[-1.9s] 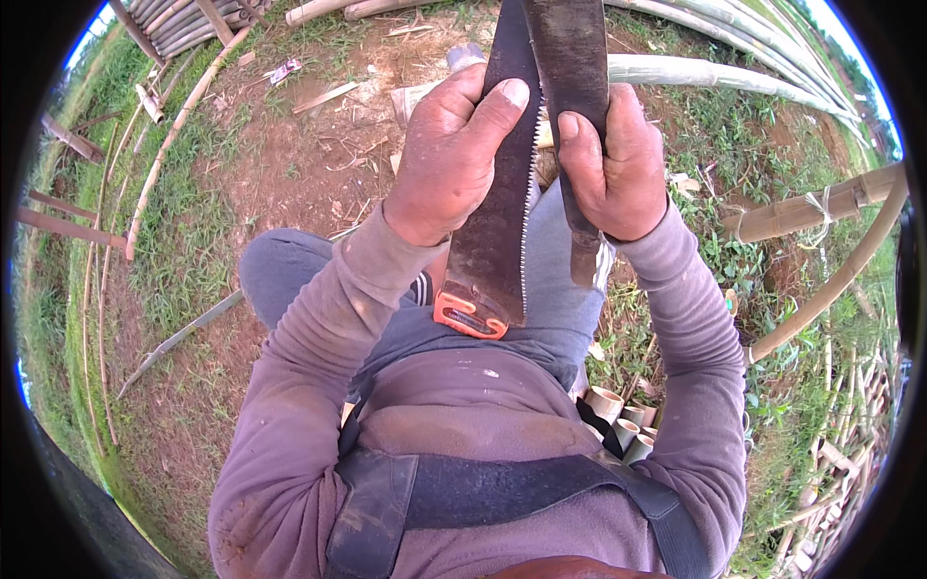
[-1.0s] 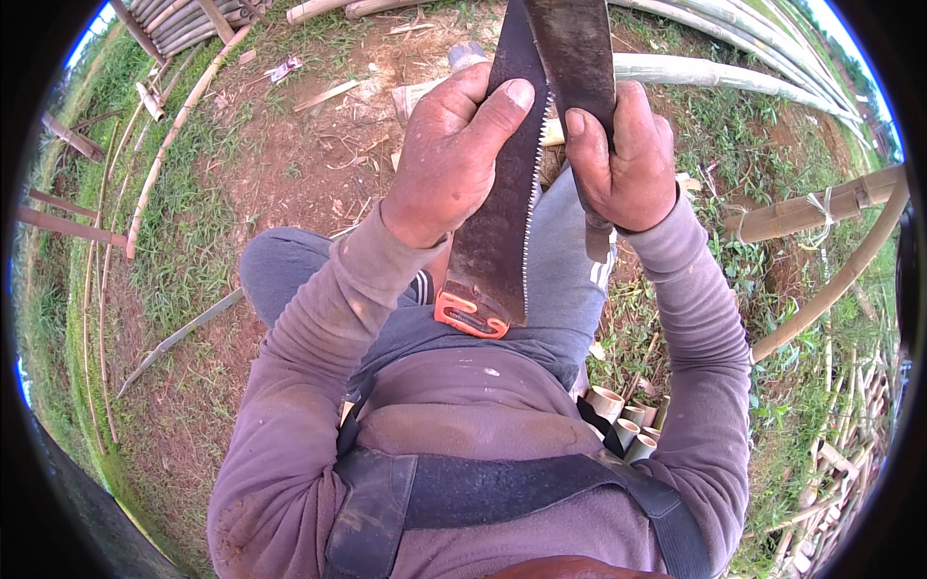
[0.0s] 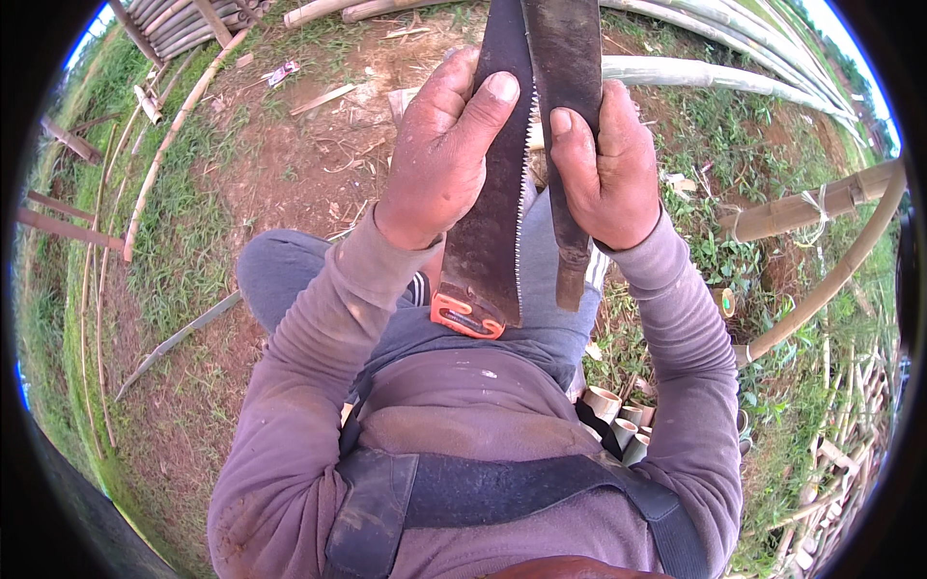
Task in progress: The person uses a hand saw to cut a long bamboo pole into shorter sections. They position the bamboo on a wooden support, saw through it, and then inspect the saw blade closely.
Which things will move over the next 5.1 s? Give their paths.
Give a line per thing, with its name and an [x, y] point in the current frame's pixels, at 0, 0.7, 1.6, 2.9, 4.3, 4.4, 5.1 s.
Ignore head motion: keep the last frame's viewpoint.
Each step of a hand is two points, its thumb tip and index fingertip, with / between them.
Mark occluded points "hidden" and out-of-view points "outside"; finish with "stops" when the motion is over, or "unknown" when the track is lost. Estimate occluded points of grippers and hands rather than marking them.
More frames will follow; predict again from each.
hand saw with orange handle: [503, 181] [485, 170] [504, 181] [504, 181] [515, 181] [515, 181] [525, 182]
machete: [571, 84] [565, 71] [575, 84] [575, 72] [599, 68] [598, 67] [608, 82]
left hand: [505, 75]/[534, 63] [488, 61]/[520, 66] [510, 75]/[532, 88] [513, 79]/[539, 69] [533, 71]/[557, 67] [531, 69]/[551, 65] [547, 54]/[572, 67]
right hand: [551, 120]/[575, 111] [543, 103]/[574, 97] [545, 121]/[569, 111] [548, 105]/[582, 97] [571, 96]/[602, 88] [570, 96]/[600, 87] [575, 114]/[601, 95]

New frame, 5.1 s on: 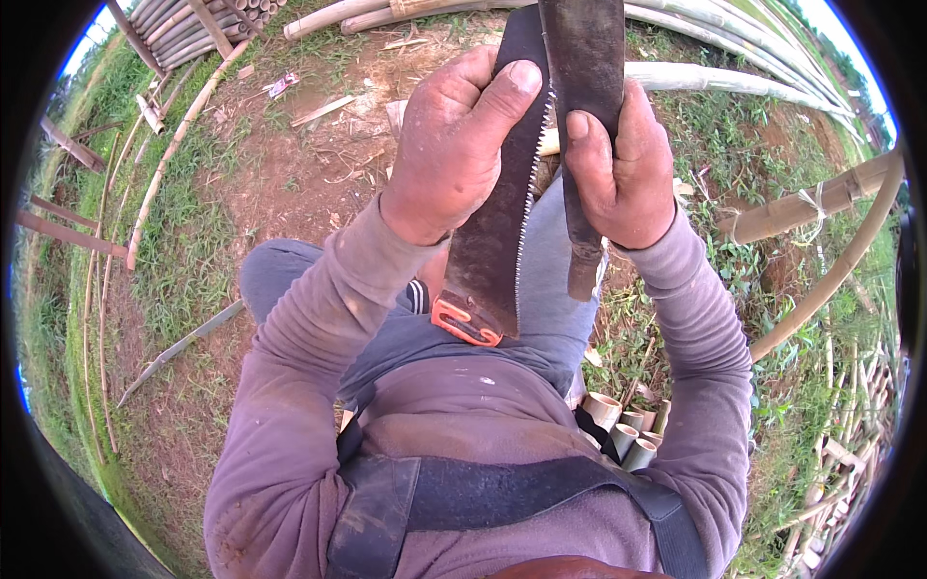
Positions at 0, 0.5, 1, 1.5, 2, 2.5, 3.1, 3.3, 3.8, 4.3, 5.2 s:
hand saw with orange handle: [511, 188] [512, 192] [513, 190] [515, 190] [517, 193] [523, 197] [526, 196] [520, 194] [525, 194] [520, 223] [507, 189]
machete: [591, 87] [590, 85] [596, 75] [601, 76] [605, 81] [601, 89] [618, 83] [614, 77] [607, 76] [608, 86] [599, 61]
left hand: [528, 63]/[554, 74] [523, 63]/[548, 74] [526, 62]/[554, 72] [531, 70]/[551, 54] [542, 76]/[551, 34] [549, 66]/[573, 67] [549, 69]/[570, 63] [538, 69]/[558, 61] [545, 70]/[566, 64] [542, 75]/[562, 62] [518, 39]/[551, 45]
right hand: [559, 120]/[585, 101] [565, 118]/[588, 112] [565, 105]/[595, 95] [570, 103]/[601, 92] [574, 109]/[606, 96] [571, 122]/[594, 98] [591, 107]/[612, 97] [584, 100]/[614, 93] [577, 102]/[613, 97] [583, 112]/[603, 94] [576, 82]/[606, 73]

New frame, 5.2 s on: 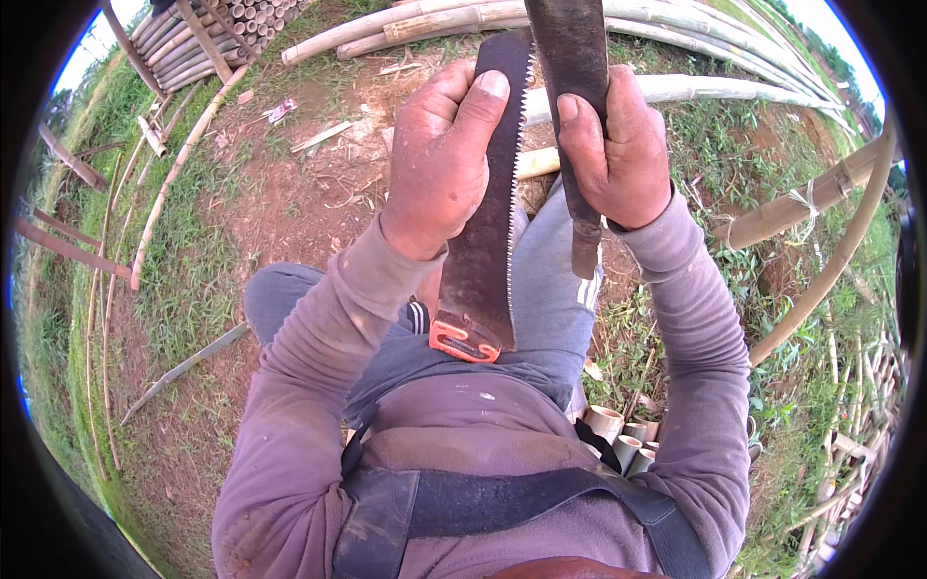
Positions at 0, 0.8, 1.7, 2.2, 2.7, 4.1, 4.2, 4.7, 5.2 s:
hand saw with orange handle: [492, 210] [497, 211] [496, 213] [502, 214] [501, 212] [515, 205] [488, 203] [471, 213] [542, 48]
machete: [575, 83] [572, 89] [581, 70] [580, 77] [599, 70] [636, 99] [683, 147] [661, 324] [647, 313]
left hand: [496, 68]/[528, 71] [514, 82]/[536, 81] [518, 71]/[538, 60] [530, 75]/[544, 57] [532, 75]/[543, 59] [526, 80]/[536, 70] [485, 82]/[497, 70] [463, 212]/[468, 216] [503, 20]/[526, 32]
right hand: [553, 104]/[582, 93] [548, 119]/[572, 99] [557, 95]/[588, 86] [559, 105]/[577, 77] [576, 97]/[599, 95] [608, 122]/[620, 126] [655, 156]/[660, 161] [687, 293]/[685, 301] [583, 167]/[623, 114]

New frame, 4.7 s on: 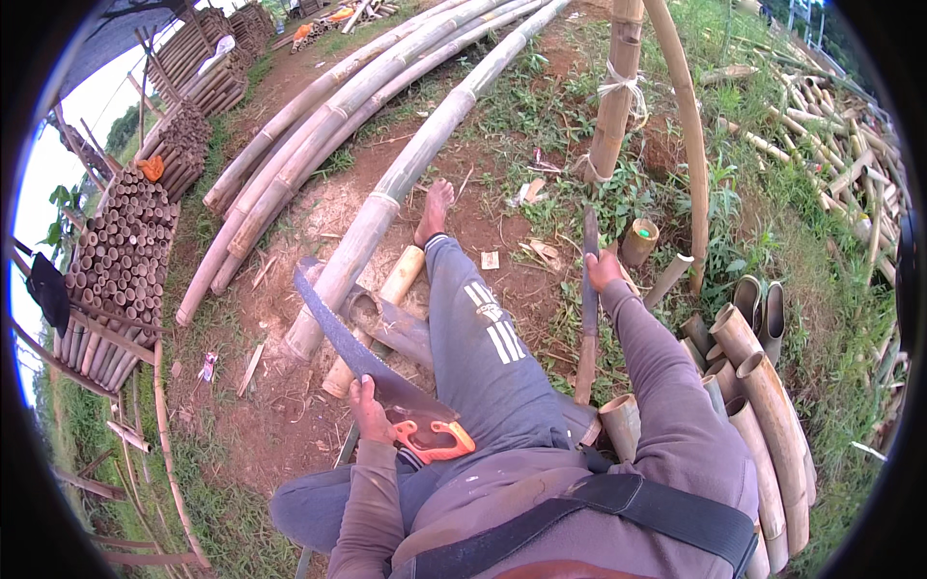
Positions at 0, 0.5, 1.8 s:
hand saw with orange handle: [371, 368] [276, 250] [242, 323]
machete: [589, 297] [564, 307] [564, 307]
left hand: [364, 373]/[371, 372] [254, 232]/[275, 226] [210, 290]/[239, 255]
right hand: [586, 254]/[592, 259] [340, 339]/[337, 265] [348, 348]/[335, 350]

